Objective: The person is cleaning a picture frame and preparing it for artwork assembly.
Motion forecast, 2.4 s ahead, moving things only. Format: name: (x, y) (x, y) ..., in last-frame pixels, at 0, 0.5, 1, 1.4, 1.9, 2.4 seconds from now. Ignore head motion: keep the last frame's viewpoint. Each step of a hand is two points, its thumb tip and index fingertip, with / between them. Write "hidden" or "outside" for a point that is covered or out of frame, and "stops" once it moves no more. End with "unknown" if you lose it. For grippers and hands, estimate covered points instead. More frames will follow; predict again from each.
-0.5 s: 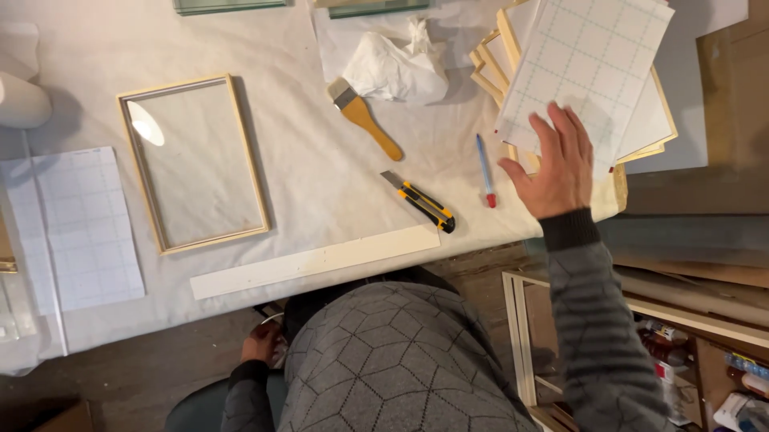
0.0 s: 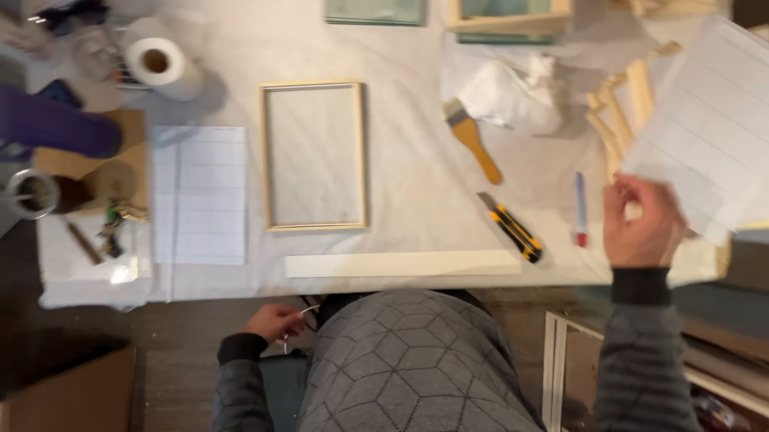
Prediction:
white sheet with blue grid print: (199, 194) (199, 194) (190, 185) (82, 175) outside outside
left hand: (299, 310)/(301, 318) (237, 257)/(222, 229) (208, 250)/(209, 237) (28, 223)/(33, 218) outside outside
right hand: (599, 196)/(611, 189) (360, 210)/(376, 181) (351, 204)/(365, 180) (364, 186)/(381, 175) (380, 190)/(388, 179) (366, 184)/(378, 172)

